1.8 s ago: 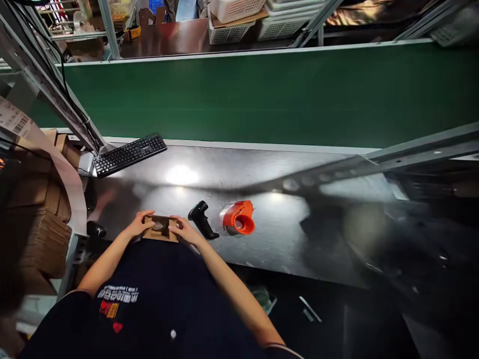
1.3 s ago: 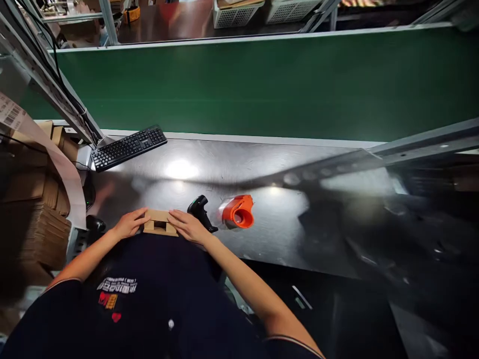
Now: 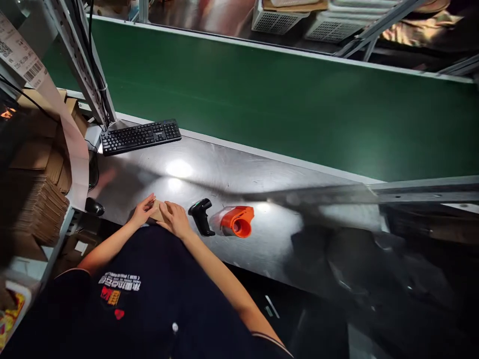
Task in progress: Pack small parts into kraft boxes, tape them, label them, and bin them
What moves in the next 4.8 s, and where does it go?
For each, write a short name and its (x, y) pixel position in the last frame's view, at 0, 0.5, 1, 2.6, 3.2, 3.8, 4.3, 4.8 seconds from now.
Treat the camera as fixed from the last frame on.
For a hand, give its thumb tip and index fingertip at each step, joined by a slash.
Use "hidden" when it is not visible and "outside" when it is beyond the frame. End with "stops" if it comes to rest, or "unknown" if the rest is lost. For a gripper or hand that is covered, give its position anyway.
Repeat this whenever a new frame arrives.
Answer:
small kraft box: (158, 212) (169, 215) (169, 215) (171, 213) stops
orange tape dispenser: (236, 221) (238, 219) (211, 209) hidden (183, 222) stops
left hand: (158, 208)/(157, 198) (158, 206)/(160, 200) (164, 206)/(166, 201) (168, 201)/(172, 197) (173, 200)/(169, 205) (167, 192)/(164, 195) (170, 187)/(167, 190) (168, 195)/(165, 194)
right hand: (158, 222)/(160, 205) (224, 217)/(238, 219) (206, 217)/(203, 214) unknown

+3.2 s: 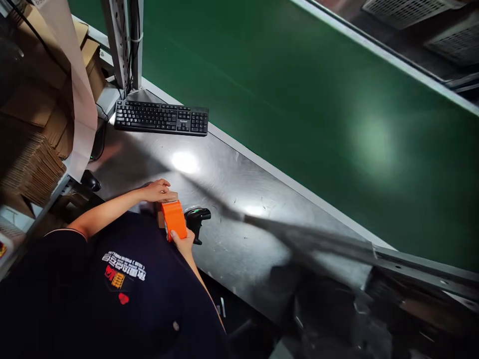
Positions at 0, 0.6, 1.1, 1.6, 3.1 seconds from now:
left hand: (173, 197)/(166, 200) (170, 188)/(165, 189) (175, 182)/(170, 184) (169, 189)/(167, 186) (157, 207)/(172, 194)
right hand: (170, 229)/(170, 235) (171, 223)/(172, 230) (173, 219)/(173, 228) (172, 218)/(173, 229) unknown

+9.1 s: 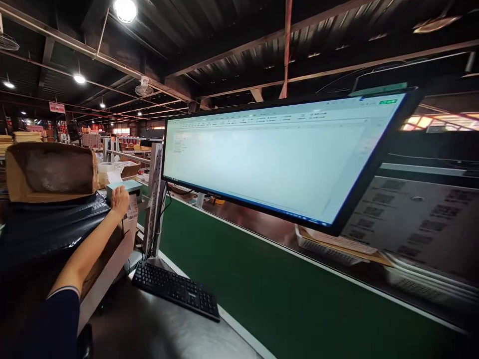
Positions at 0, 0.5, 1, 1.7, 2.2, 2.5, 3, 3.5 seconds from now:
white shipping label: (131, 206) (185, 306) outside outside outside outside outside outside
left hand: (126, 194)/(130, 195) (187, 347)/(184, 350) outside (150, 340)/outside outside outside outside outside

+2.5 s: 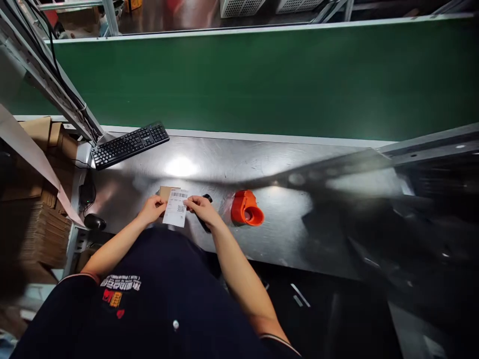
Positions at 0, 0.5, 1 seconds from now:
right hand: (181, 200)/(188, 206) (176, 195)/(180, 201) (177, 196)/(178, 201)

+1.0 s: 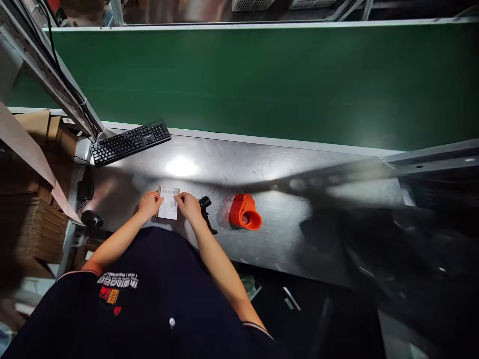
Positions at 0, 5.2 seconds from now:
left hand: (161, 198)/(160, 203) outside
right hand: (175, 196)/(177, 201) outside

